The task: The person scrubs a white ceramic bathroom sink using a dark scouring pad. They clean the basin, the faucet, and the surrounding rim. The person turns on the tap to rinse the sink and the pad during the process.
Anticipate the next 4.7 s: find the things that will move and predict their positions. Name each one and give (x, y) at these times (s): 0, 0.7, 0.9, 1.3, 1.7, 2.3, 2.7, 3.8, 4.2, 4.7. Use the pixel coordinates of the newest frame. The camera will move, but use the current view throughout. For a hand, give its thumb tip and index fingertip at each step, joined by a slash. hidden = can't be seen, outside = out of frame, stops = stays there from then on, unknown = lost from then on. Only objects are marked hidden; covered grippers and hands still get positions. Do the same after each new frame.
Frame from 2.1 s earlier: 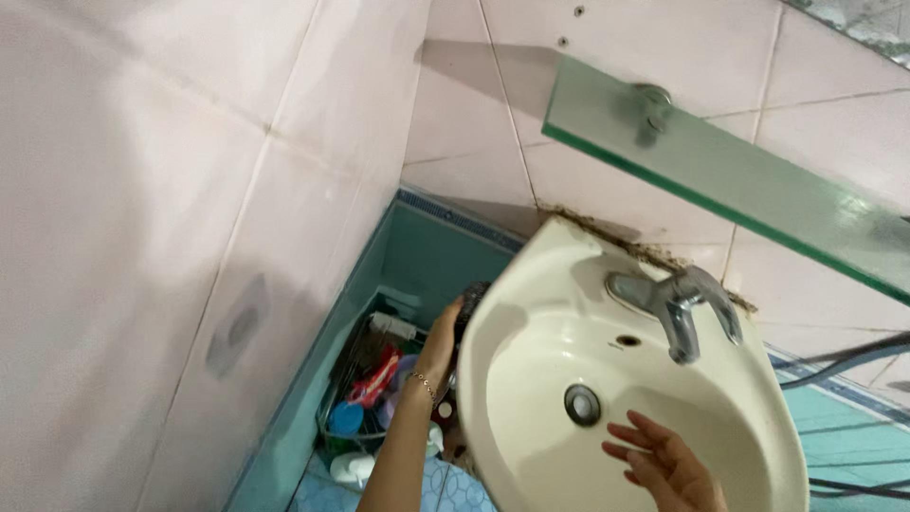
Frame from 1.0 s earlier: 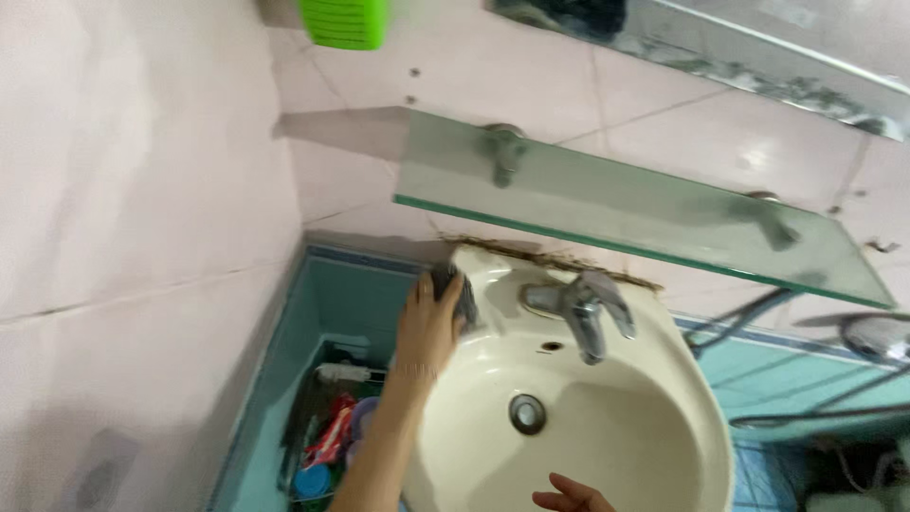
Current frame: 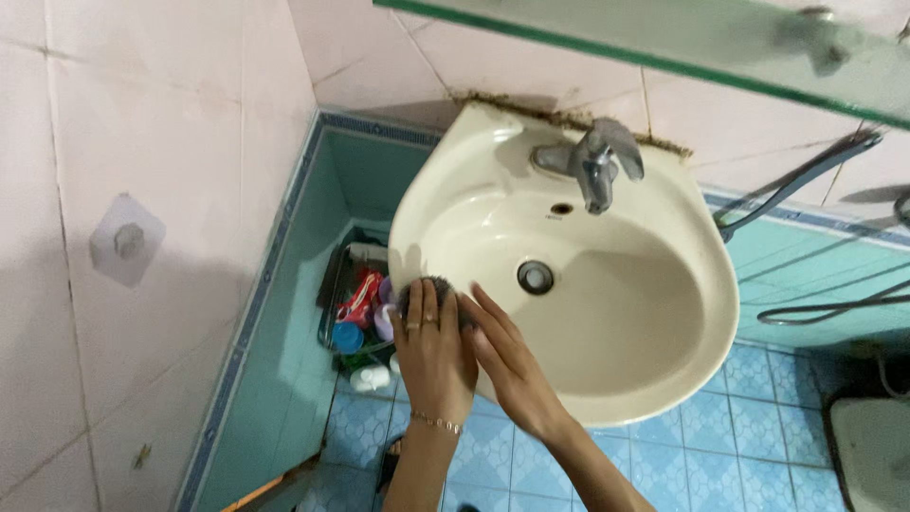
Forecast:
dark steel scouring pad: (429, 300) (494, 380) (478, 374) (494, 394) (614, 407) (616, 406) (700, 347) (658, 388) (714, 345) (652, 411)
left hand: (461, 326)/(446, 295) (453, 351)/(446, 324) (447, 357)/(440, 331) (439, 364)/(437, 332) (519, 408)/(525, 379) (538, 415)/(538, 383) (535, 416)/(537, 388) (600, 424)/(619, 393) (648, 428)/(664, 395) (632, 423)/(641, 393)
right hand: (478, 334)/(464, 296) (506, 411)/(496, 375) (492, 410)/(473, 379) (517, 426)/(484, 399) (608, 435)/(605, 400) (599, 435)/(607, 398) (689, 372)/(692, 342) (650, 406)/(655, 380) (702, 363)/(706, 340) (627, 444)/(636, 407)

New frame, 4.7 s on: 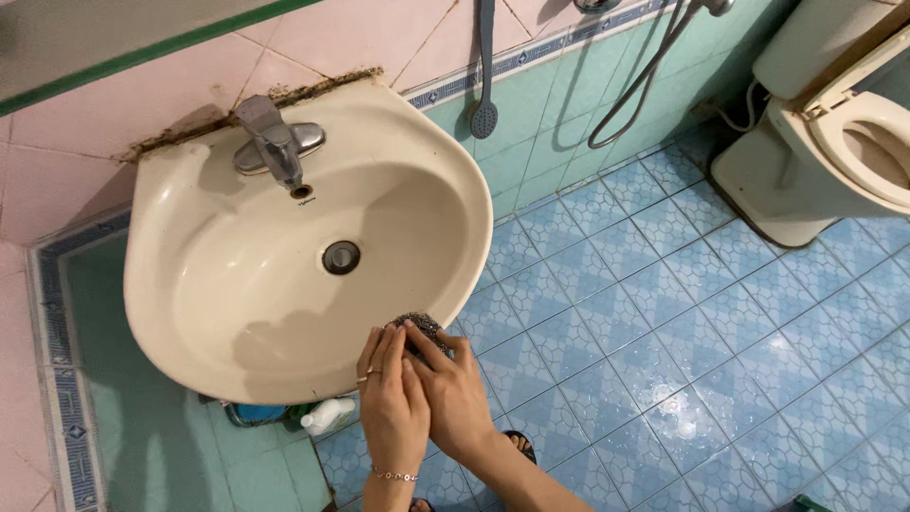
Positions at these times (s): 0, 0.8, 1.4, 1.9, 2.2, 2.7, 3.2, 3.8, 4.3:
dark steel scouring pad: (418, 336) (488, 199) (491, 246) (457, 158) (483, 186) (452, 164) (379, 130) (480, 173) (509, 232)
left hand: (405, 359)/(402, 326) (504, 218)/(473, 185) (508, 265)/(477, 234) (471, 168)/(437, 150) (499, 209)/(476, 178) (431, 213)/(431, 182) (380, 191)/(368, 152) (461, 190)/(455, 155) (511, 215)/(510, 187)
right hand: (409, 381)/(397, 344) (545, 386)/(541, 354) (560, 354)/(557, 327) (550, 252)/(548, 224) (527, 199)/(522, 171) (448, 190)/(442, 156) (382, 160)/(366, 116) (480, 180)/(481, 172) (514, 243)/(492, 239)

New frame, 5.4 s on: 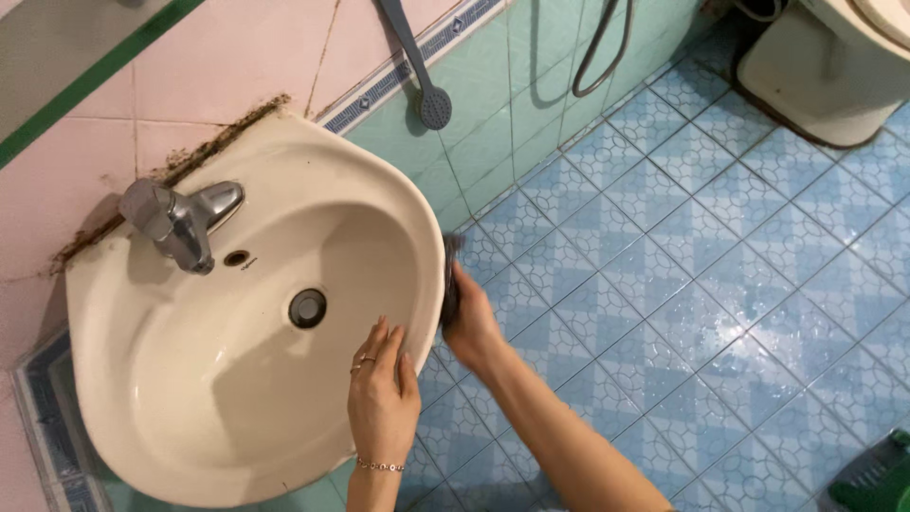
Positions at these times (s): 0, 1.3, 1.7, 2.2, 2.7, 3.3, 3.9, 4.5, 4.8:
dark steel scouring pad: (451, 280) (449, 290) (421, 368) (426, 359) (441, 227) (435, 363) (426, 362) (430, 207) (427, 202)
left hand: (404, 356)/(397, 330) (369, 395)/(372, 368) (370, 388)/(374, 362) (371, 381)/(375, 355) (371, 383)/(373, 353) (383, 382)/(385, 356) (392, 380)/(394, 353) (396, 367)/(399, 345) (402, 353)/(403, 329)
right hand: (455, 264)/(423, 263) (434, 305)/(450, 279) (398, 384)/(407, 359) (430, 332)/(400, 327) (441, 245)/(441, 229) (443, 338)/(411, 329) (435, 321)/(401, 319) (443, 189)/(414, 196) (419, 247)/(393, 257)

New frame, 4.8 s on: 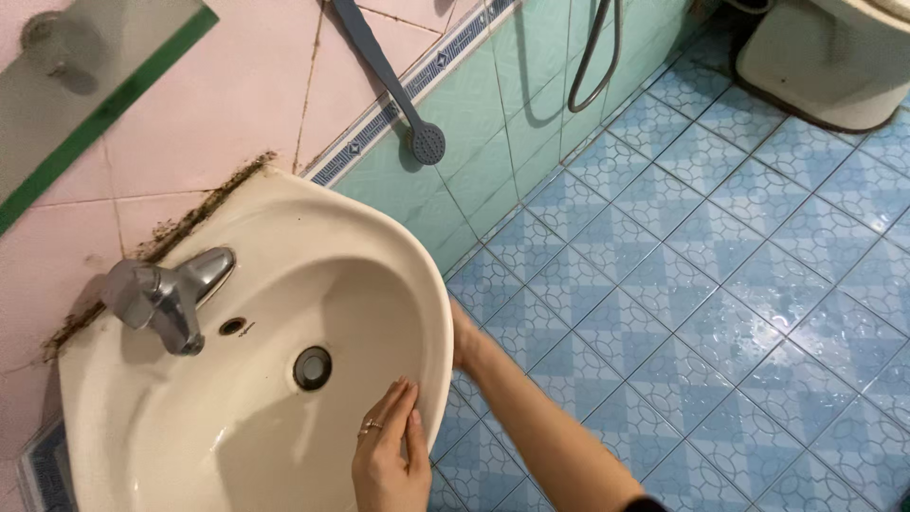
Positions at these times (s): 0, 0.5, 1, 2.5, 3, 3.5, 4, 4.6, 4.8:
dark steel scouring pad: (424, 244) (419, 236) (378, 202) outside outside outside outside outside outside
left hand: (410, 415)/(410, 387) (417, 396)/(411, 368) (417, 313)/(395, 279) outside outside outside outside outside outside
right hand: (421, 289)/(394, 303) (428, 248)/(404, 256) (394, 221)/(377, 234) (389, 501)/(348, 495) outside outside/(332, 501) outside outside (393, 499)/(385, 461)

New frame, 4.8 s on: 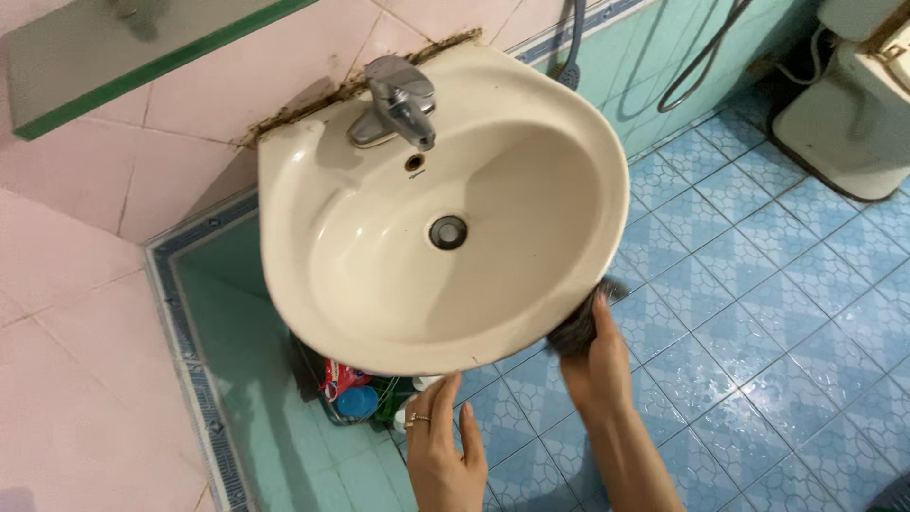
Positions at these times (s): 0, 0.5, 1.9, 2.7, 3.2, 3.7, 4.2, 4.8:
dark steel scouring pad: (583, 319) (606, 276) (615, 242) (516, 329) (265, 292) (317, 163) (362, 195) (456, 99)
left hand: (462, 407)/(452, 376) (528, 381)/(511, 340) (559, 323)/(546, 306) (435, 419)/(411, 391) (371, 397)/(331, 368) (401, 379)/(375, 350) (426, 348)/(404, 317) (463, 269)/(438, 241)
right hand: (597, 298)/(577, 281) (595, 268)/(592, 256) (612, 272)/(601, 233) (527, 354)/(500, 318) (293, 314)/(243, 289) (320, 180)/(307, 141) (380, 210)/(344, 193) (464, 117)/(443, 93)

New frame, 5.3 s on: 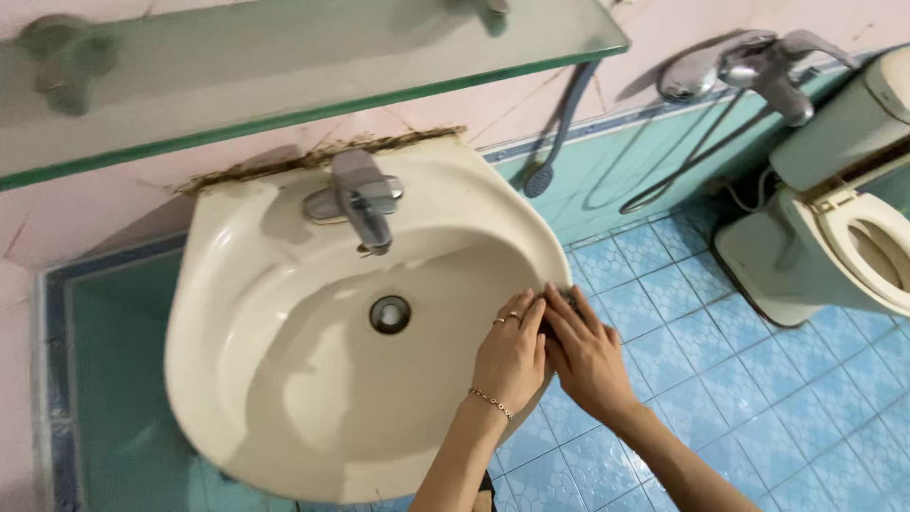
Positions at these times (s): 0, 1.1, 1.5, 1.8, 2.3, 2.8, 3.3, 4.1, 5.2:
dark steel scouring pad: (557, 309) (525, 232) (459, 182) (532, 241) (393, 277) (228, 321) (184, 407) (549, 345) (579, 299)
left hand: (539, 334)/(538, 300) (472, 429)/(464, 391) (474, 415)/(465, 379) (476, 423)/(466, 383) (461, 462)/(443, 415) (340, 464)/(317, 414) (311, 440)/(289, 402) (431, 444)/(419, 409) (429, 435)/(407, 396)
right hand: (548, 342)/(542, 303) (529, 253)/(514, 222) (458, 210)/(441, 177) (528, 267)/(522, 231) (441, 510)/(430, 453) (264, 342)/(213, 306) (193, 423)/(175, 368) (555, 360)/(565, 321) (581, 288)/(561, 282)

